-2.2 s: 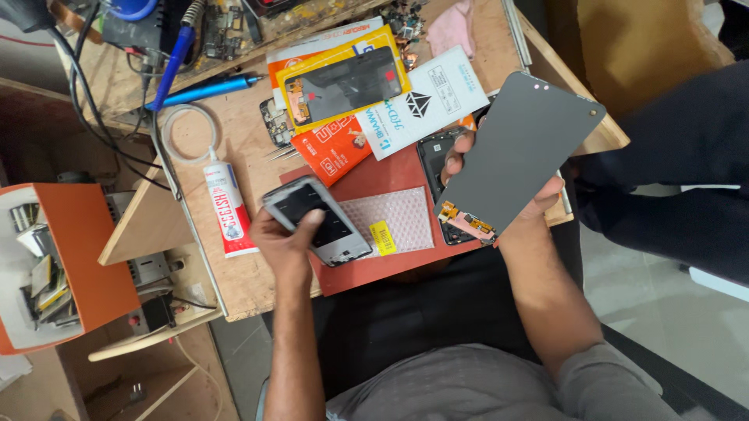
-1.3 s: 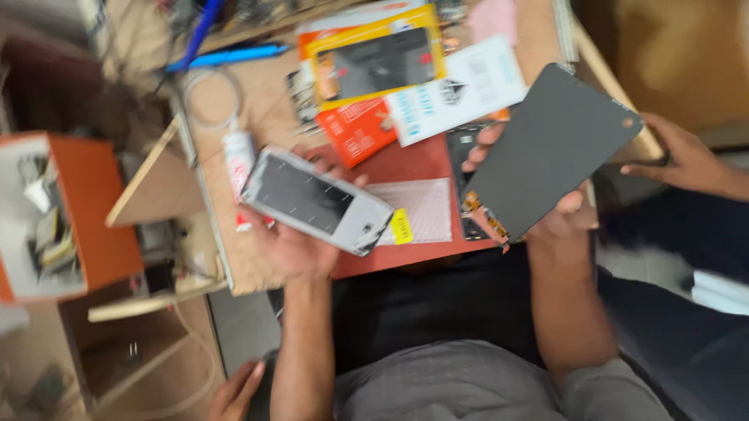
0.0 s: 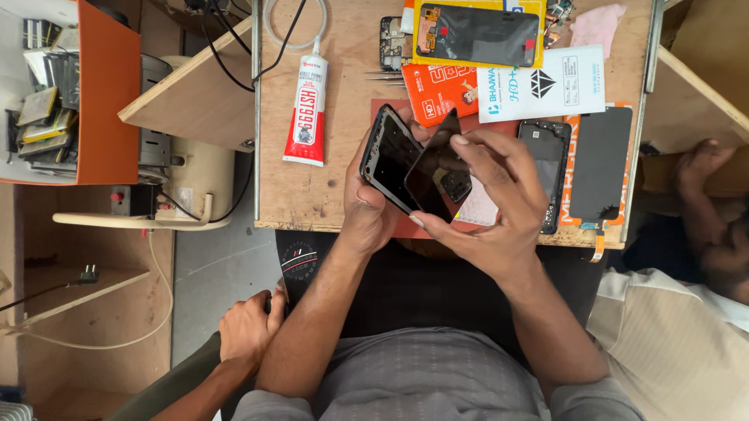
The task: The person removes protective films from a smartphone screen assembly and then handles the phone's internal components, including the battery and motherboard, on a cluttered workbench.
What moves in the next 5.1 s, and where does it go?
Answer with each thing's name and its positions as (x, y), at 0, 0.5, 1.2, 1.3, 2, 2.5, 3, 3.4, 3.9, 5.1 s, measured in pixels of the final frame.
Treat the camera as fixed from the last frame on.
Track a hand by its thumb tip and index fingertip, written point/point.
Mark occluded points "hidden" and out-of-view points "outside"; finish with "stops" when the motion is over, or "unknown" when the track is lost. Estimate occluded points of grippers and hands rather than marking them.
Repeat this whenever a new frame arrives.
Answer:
black replacement screen with flex cable: (439, 172) (424, 174) (414, 171) (413, 170) (415, 174) (414, 180) (416, 183) (417, 186) (418, 192) (424, 176)
open phone body with battery and motherboard: (396, 161) (407, 167) (410, 170) (408, 170) (414, 176) (414, 181) (416, 185) (417, 187) (418, 194) (424, 177)
left hand: (364, 205)/(405, 115) (375, 200)/(417, 118) (371, 202)/(418, 120) (372, 201)/(417, 119) (357, 184)/(435, 127) (393, 166)/(431, 120) (426, 171)/(428, 153) (428, 172)/(425, 162) (430, 176)/(425, 170) (428, 166)/(428, 161)
right hand: (414, 212)/(458, 141) (404, 216)/(429, 149) (397, 219)/(410, 160) (397, 218)/(410, 161) (392, 220)/(417, 157) (442, 190)/(451, 157) (445, 203)/(445, 184) (447, 206)/(448, 191) (455, 207)/(451, 200) (446, 223)/(439, 196)

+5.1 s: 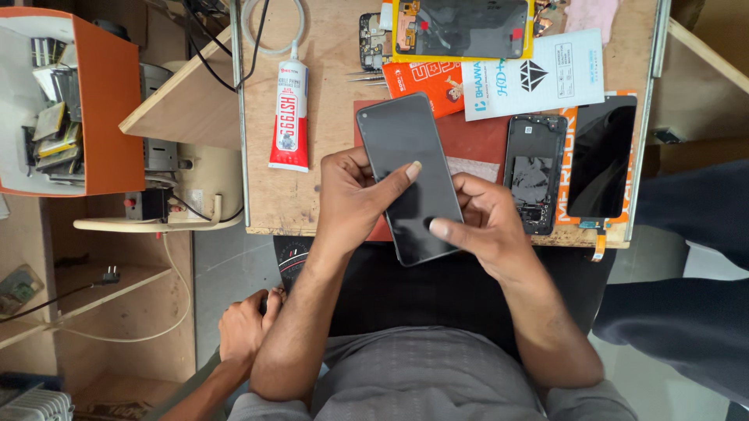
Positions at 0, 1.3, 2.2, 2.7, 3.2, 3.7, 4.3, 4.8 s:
open phone body with battery and motherboard: (411, 180) (398, 175) (408, 171) (373, 188) (331, 196) (310, 204) (314, 211) (305, 213)
left hand: (414, 168)/(414, 163) (405, 179)/(402, 175) (407, 194)/(378, 145) (387, 183)/(370, 139) (333, 190)/(317, 126) (311, 203)/(298, 122) (327, 217)/(320, 134) (322, 220)/(325, 143)
right hand: (434, 226)/(428, 198) (428, 215)/(426, 203) (429, 209)/(436, 194) (406, 247)/(407, 217) (445, 252)/(450, 234) (664, 224)/(692, 209) (441, 225)/(427, 215) (426, 245)/(412, 228)

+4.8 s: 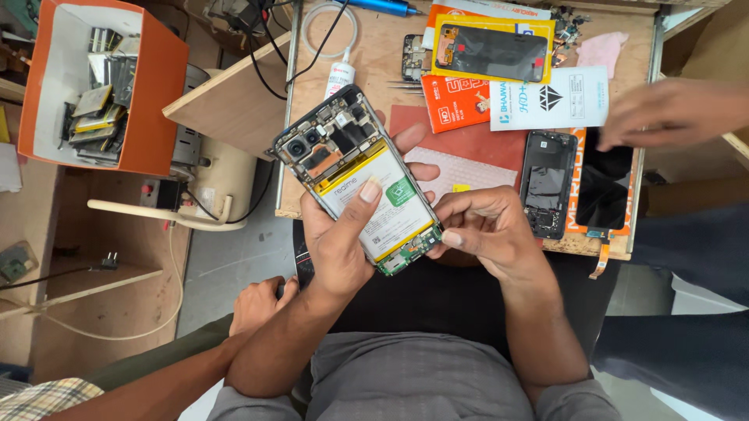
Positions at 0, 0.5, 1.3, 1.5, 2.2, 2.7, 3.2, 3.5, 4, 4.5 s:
open phone body with battery and motherboard: (357, 180) (356, 197) (351, 213) (353, 222) (350, 217) (348, 226) (351, 218) (350, 200) (347, 197) (341, 203)
left hand: (374, 184)/(381, 123) (387, 210)/(378, 138) (385, 228)/(368, 157) (382, 231)/(361, 160) (370, 224)/(343, 159) (362, 230)/(332, 168) (361, 219)/(341, 160) (349, 194)/(338, 140) (349, 183)/(349, 136) (353, 204)/(349, 153)
right hand: (448, 234)/(434, 220) (444, 241)/(435, 227) (438, 236)/(434, 222) (439, 234)/(433, 219) (439, 235)/(435, 219) (437, 227)/(433, 205) (435, 229)/(436, 219) (428, 232)/(430, 219) (422, 242)/(432, 228) (434, 223)/(441, 214)

